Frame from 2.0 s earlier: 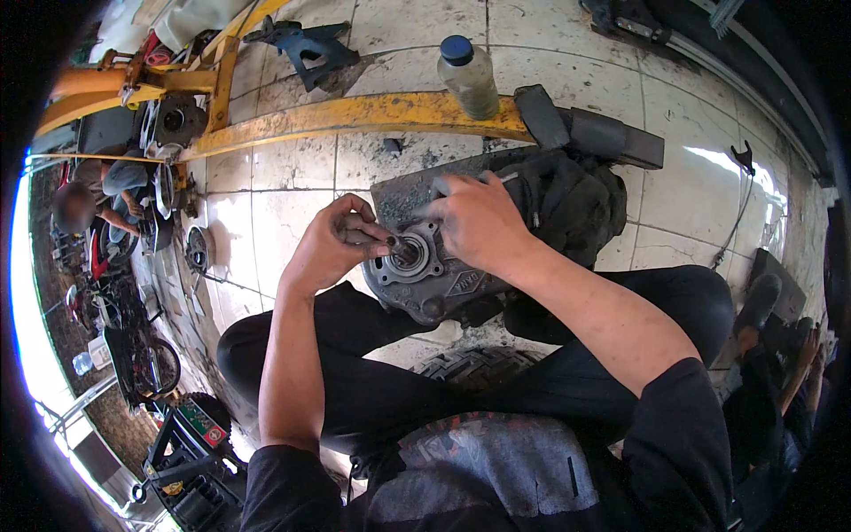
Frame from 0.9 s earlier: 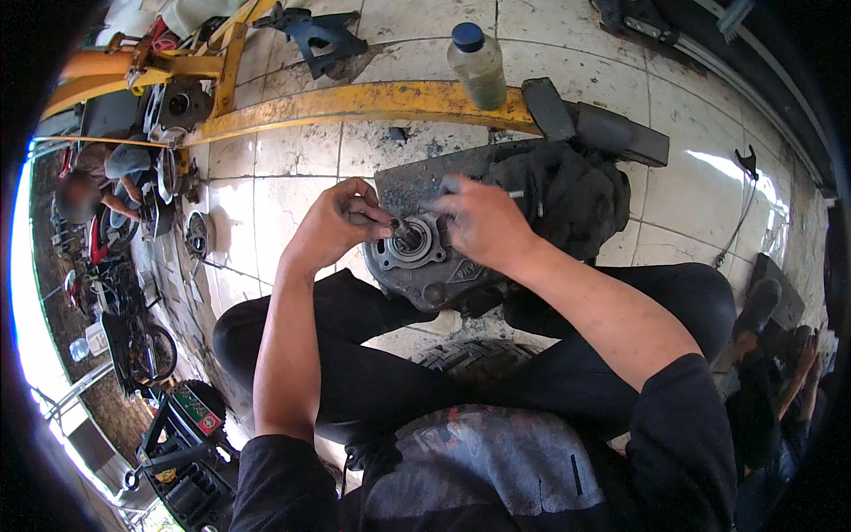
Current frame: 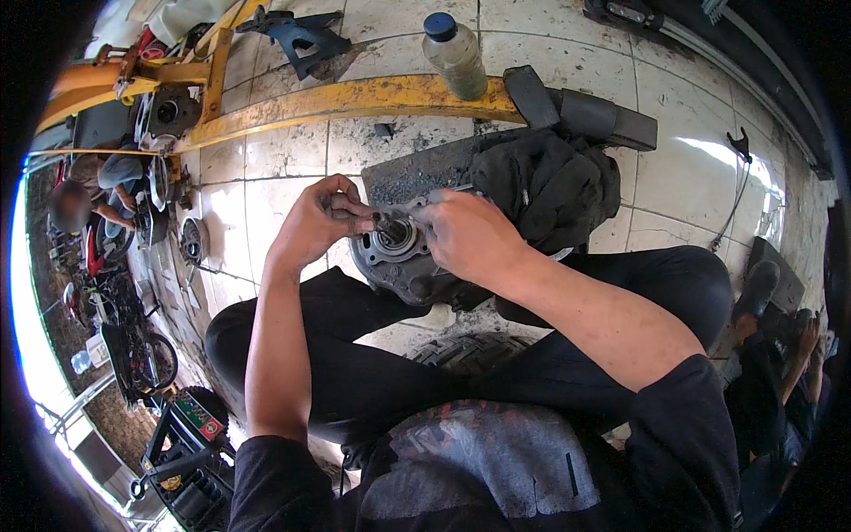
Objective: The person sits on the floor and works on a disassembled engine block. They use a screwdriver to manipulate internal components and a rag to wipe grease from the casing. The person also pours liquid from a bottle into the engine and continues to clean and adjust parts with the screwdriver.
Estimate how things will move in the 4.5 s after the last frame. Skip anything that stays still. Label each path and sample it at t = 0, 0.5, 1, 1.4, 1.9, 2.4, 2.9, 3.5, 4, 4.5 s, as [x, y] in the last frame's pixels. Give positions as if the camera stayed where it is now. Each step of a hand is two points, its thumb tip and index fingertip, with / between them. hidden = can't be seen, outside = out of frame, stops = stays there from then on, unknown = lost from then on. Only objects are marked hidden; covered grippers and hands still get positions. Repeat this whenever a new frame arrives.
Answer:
grey metal engine casing with shaft: [419, 266] [415, 264] [414, 264] [418, 264] [422, 261] [438, 244] [454, 235] [460, 235] [466, 238] [457, 241]
thin metal screwdriver: hidden hidden hidden hidden hidden [435, 234] [449, 224] [465, 212] [458, 219] [460, 211]
left hand: [371, 225]/[358, 205] [368, 225]/[356, 202] [368, 224]/[358, 201] [368, 223]/[360, 203] [372, 222]/[366, 203] [379, 237]/[385, 211] [390, 241]/[397, 213] [389, 238]/[401, 213] [396, 242]/[390, 237] [374, 231]/[368, 227]
right hand: [439, 233]/[430, 228] [424, 223]/[421, 223] [426, 226]/[420, 224] [430, 231]/[428, 222] [433, 225]/[438, 220] [440, 239]/[451, 231] [412, 221]/[432, 220] [470, 221]/[478, 213] [474, 228]/[485, 217] [476, 225]/[470, 216]

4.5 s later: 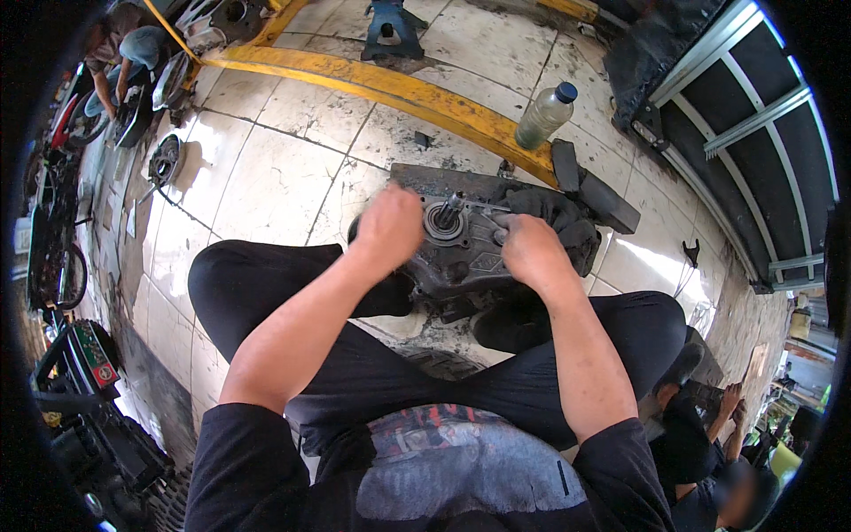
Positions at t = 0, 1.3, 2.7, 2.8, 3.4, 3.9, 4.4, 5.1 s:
thin metal screwdriver: [499, 225] [473, 244] hidden hidden [448, 230] [486, 239] [476, 231] [494, 218]
left hand: [410, 215]/[404, 210] [339, 153]/[335, 161] [376, 203]/[374, 196] [379, 205]/[376, 197] [382, 207]/[387, 198] stops
right hand: [511, 239]/[503, 232] [496, 257]/[480, 239] [465, 238]/[461, 231] [475, 248]/[468, 241] [471, 242]/[466, 236] [506, 242]/[486, 230] [506, 238]/[489, 230] [509, 228]/[500, 216]

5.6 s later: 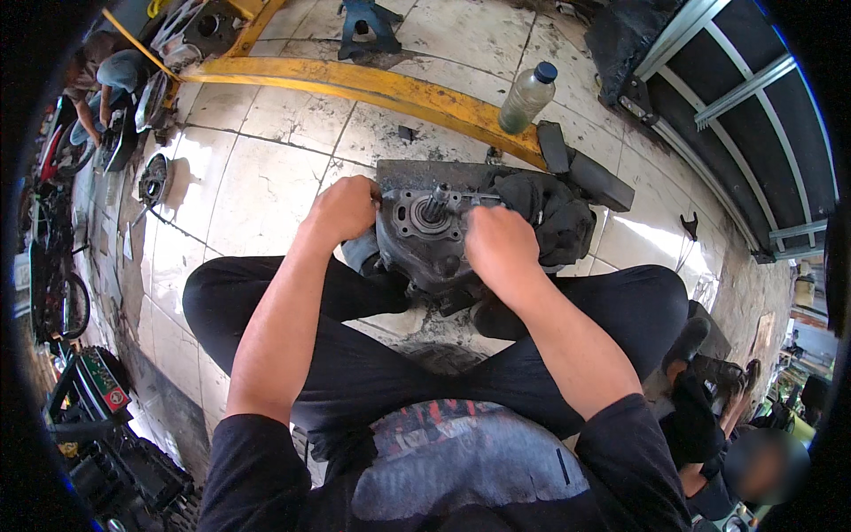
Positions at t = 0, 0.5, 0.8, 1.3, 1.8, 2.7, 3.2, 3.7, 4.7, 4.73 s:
thin metal screwdriver: [475, 206] [467, 204] [482, 196] [469, 192] [454, 199] [449, 196] [460, 188] [451, 190] [464, 183] [458, 187]
left hand: [374, 205]/[375, 199] [376, 215]/[377, 202] [385, 222]/[378, 203] stops
right hand: [479, 231]/[480, 234] [489, 211]/[471, 205] [490, 202]/[466, 193] [489, 198]/[463, 191] [481, 204]/[452, 198] [478, 207]/[452, 193] [486, 197]/[457, 186] [476, 202]/[452, 192] [487, 191]/[458, 180] [482, 195]/[455, 187]

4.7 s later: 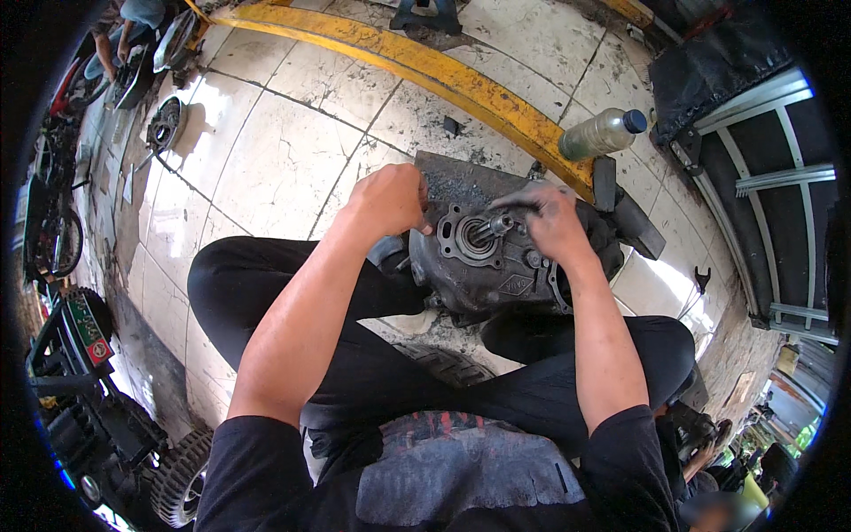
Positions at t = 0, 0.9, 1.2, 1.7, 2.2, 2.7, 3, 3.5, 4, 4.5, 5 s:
grey metal engine casing with shaft: [487, 269] [482, 268] [480, 267] [478, 264] [479, 262] [474, 262] [479, 261] [471, 260] [474, 261] [475, 257] [488, 265]
thin metal screwdriver: [505, 205] [514, 255] [511, 257] [500, 252] [503, 256] [493, 248] [517, 249] hidden hidden hidden [519, 235]
left hand: [422, 231]/[415, 208] [424, 227]/[416, 206] [423, 225]/[416, 202] [427, 222]/[419, 198] [430, 216]/[421, 194] [429, 217]/[421, 195] [423, 218]/[416, 196] [418, 217]/[412, 196] [418, 216]/[414, 197] [429, 210]/[411, 203] [434, 216]/[411, 205]
right hand: [528, 220]/[502, 204] [532, 266]/[526, 256] [533, 277]/[523, 265] [514, 270]/[502, 250] [515, 271]/[506, 255] [513, 266]/[511, 258] [531, 269]/[533, 261] [516, 256]/[515, 258] [520, 258]/[518, 260] [518, 261]/[518, 264] [536, 251]/[534, 241]

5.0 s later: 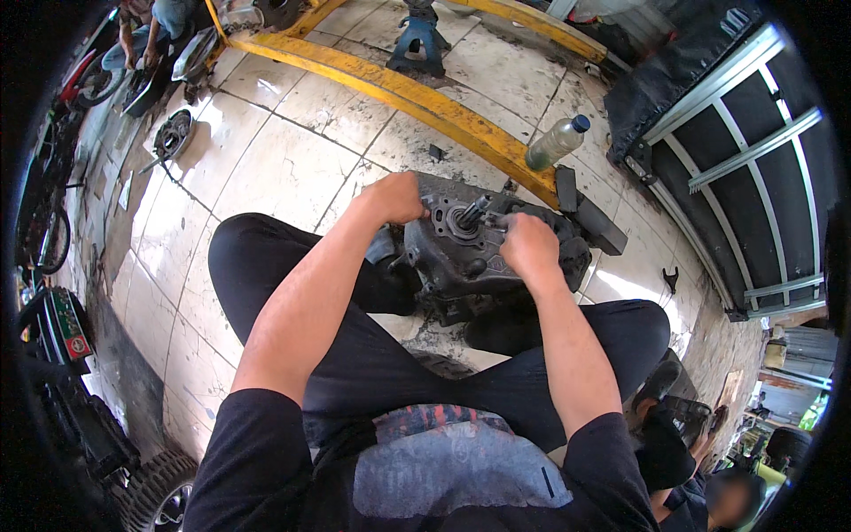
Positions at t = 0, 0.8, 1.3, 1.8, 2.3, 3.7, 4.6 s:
thin metal screwdriver: [496, 227] [503, 211] [502, 228] [483, 240] [492, 241] [500, 221] [523, 236]
left hand: [424, 213]/[405, 207] [422, 218]/[406, 207] [423, 215]/[405, 207] [423, 217]/[407, 203] [423, 213]/[409, 201] [407, 214]/[398, 209] [410, 215]/[401, 211]
right hand: [511, 238]/[508, 232] [506, 214]/[492, 204] [509, 234]/[495, 224] [499, 251]/[490, 246] [516, 255]/[513, 250] [512, 237]/[509, 238] [540, 242]/[540, 239]

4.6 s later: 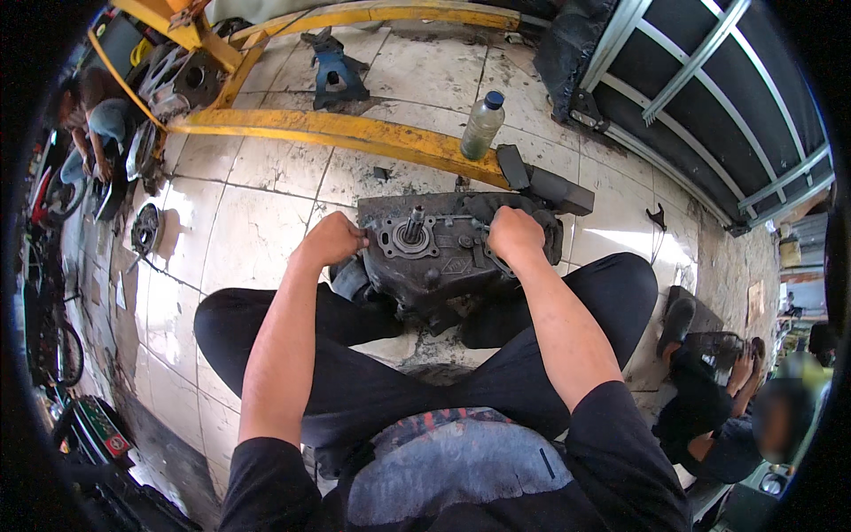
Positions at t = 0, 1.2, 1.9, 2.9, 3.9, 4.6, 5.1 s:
thin metal screwdriver: [481, 226] [499, 252] [495, 257] [508, 228] [460, 214] [458, 219] [458, 224]
right hand: [500, 228]/[500, 224] [517, 245]/[517, 241] [518, 257]/[518, 251] [506, 258]/[506, 252] [467, 228]/[467, 223] [475, 228]/[478, 226] [472, 237]/[475, 235]

